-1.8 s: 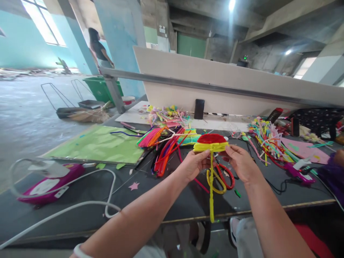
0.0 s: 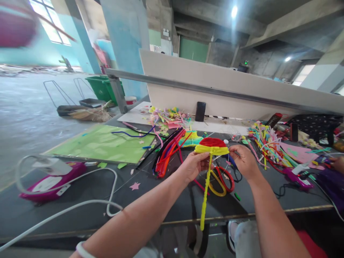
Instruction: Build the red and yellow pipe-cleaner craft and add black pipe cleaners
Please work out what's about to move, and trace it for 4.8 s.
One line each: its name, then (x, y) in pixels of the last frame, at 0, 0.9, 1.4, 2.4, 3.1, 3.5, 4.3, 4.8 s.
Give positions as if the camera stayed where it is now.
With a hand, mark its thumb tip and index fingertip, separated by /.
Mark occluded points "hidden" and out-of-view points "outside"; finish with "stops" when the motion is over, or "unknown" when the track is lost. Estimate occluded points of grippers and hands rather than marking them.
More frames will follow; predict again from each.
right hand: (230, 152)/(228, 153) (227, 155)/(225, 154) (226, 151)/(227, 157) (226, 150)/(226, 152) (227, 150)/(226, 155) (227, 149)/(227, 157) (223, 153)/(225, 150) (232, 148)/(230, 156)

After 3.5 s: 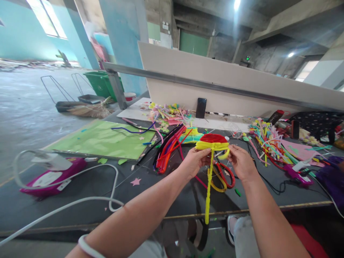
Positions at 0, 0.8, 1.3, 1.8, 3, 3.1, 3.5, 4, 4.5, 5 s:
red and yellow pipe-cleaner craft: (213, 147) (211, 146) (216, 146) (202, 170) (201, 172) (201, 172) (198, 171) stops
left hand: (211, 150)/(213, 149) (209, 149)/(210, 148) (207, 146)/(214, 145) (212, 158)/(211, 158) (214, 161)/(213, 159) (214, 160)/(213, 160) (210, 158)/(209, 159) stops
right hand: (229, 146)/(228, 153) (224, 149)/(227, 146) (234, 144)/(232, 152) (214, 154)/(213, 160) (214, 154)/(215, 162) (214, 154)/(215, 162) (228, 149)/(228, 149) (213, 160)/(212, 163) (212, 163)/(212, 165) (218, 153)/(220, 153)

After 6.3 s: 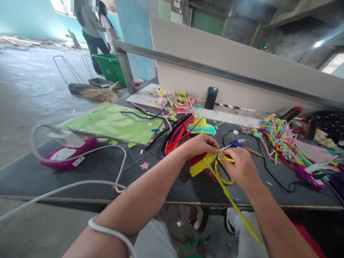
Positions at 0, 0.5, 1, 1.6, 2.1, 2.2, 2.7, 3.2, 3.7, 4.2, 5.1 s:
red and yellow pipe-cleaner craft: (204, 164) (202, 161) (203, 162) (205, 168) (230, 135) (229, 138) (235, 142) (228, 142) (227, 142) (231, 142) (227, 145)
left hand: (221, 153)/(221, 152) (218, 152)/(219, 151) (217, 151)/(218, 151) (225, 159)/(224, 155) (221, 139)/(220, 140) (222, 141)/(221, 144) (224, 139)/(226, 143) (229, 146)/(227, 143) (226, 149)/(227, 151) (221, 141)/(224, 145) (218, 137)/(219, 139)
right hand: (222, 157)/(222, 155) (225, 152)/(221, 155) (222, 156)/(223, 161) (222, 159)/(224, 165) (247, 139)/(243, 139) (246, 139)/(241, 138) (244, 144)/(241, 147) (238, 145)/(234, 144) (239, 145)/(233, 146) (242, 145)/(238, 147) (241, 143)/(233, 145)

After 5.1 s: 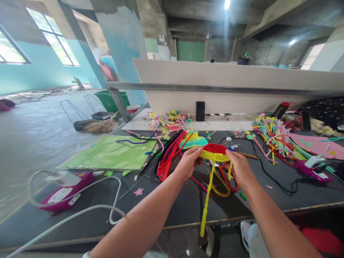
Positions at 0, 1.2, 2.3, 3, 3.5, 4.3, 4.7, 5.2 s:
red and yellow pipe-cleaner craft: (214, 156) (209, 159) (210, 158) (218, 154) (216, 155) (195, 139) (194, 139) (196, 137)
left hand: (203, 149)/(206, 151) (205, 150)/(204, 151) (203, 150)/(203, 152) (204, 149)/(211, 155) (217, 172)/(217, 172) (202, 151)/(202, 152) (202, 150)/(200, 152) (202, 151)/(202, 150)
right hand: (226, 151)/(222, 154) (223, 151)/(220, 157) (223, 152)/(220, 152) (229, 149)/(228, 152) (228, 148)/(226, 152) (205, 162)/(206, 164) stops

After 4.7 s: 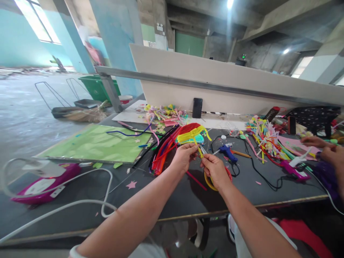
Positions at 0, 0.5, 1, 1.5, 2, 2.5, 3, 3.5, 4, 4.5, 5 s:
red and yellow pipe-cleaner craft: (192, 135) (195, 133) (197, 135) (187, 142) (188, 143) (188, 142) (189, 142) (189, 143) (189, 142) (189, 142) (185, 143)
left hand: (200, 146)/(198, 148) (200, 147)/(200, 146) (185, 132)/(190, 130) (183, 134)/(185, 133) (185, 135)/(185, 133) (186, 135)/(186, 133) (185, 135)/(187, 132) (185, 135)/(186, 132) (186, 135)/(186, 132) (186, 135)/(187, 132) (181, 133)/(185, 133)
right hand: (202, 158)/(201, 159) (202, 159)/(201, 159) (204, 158)/(202, 157) (196, 167)/(193, 163) (193, 168)/(190, 166) (194, 167)/(193, 165) (195, 167)/(193, 164) (196, 167)/(193, 164) (195, 166)/(194, 164) (196, 166)/(193, 164) (192, 167)/(189, 164)

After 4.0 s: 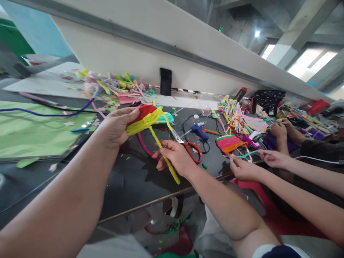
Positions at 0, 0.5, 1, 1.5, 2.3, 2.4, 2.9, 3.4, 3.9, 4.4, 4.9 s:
red and yellow pipe-cleaner craft: (148, 121) (147, 121) (142, 123) (155, 133) (174, 127) (174, 127) (176, 129) (174, 128) (168, 120) (166, 121) (163, 120)
left hand: (142, 111)/(145, 109) (142, 111)/(146, 109) (134, 108)/(141, 108) (151, 120)/(156, 119) (161, 121)/(166, 128) (159, 121)/(166, 128) (163, 124)/(164, 132) (172, 132)/(176, 134) (164, 127)/(168, 131) (164, 126)/(167, 128) (162, 126)/(166, 130)
right hand: (158, 149)/(157, 147) (159, 149)/(156, 147) (153, 151)/(150, 148) (174, 126)/(170, 124) (183, 124)/(181, 123) (183, 125)/(182, 123) (183, 126)/(181, 125) (182, 124)/(178, 124) (192, 120)/(187, 124) (185, 131)/(185, 128) (181, 130)/(181, 131)

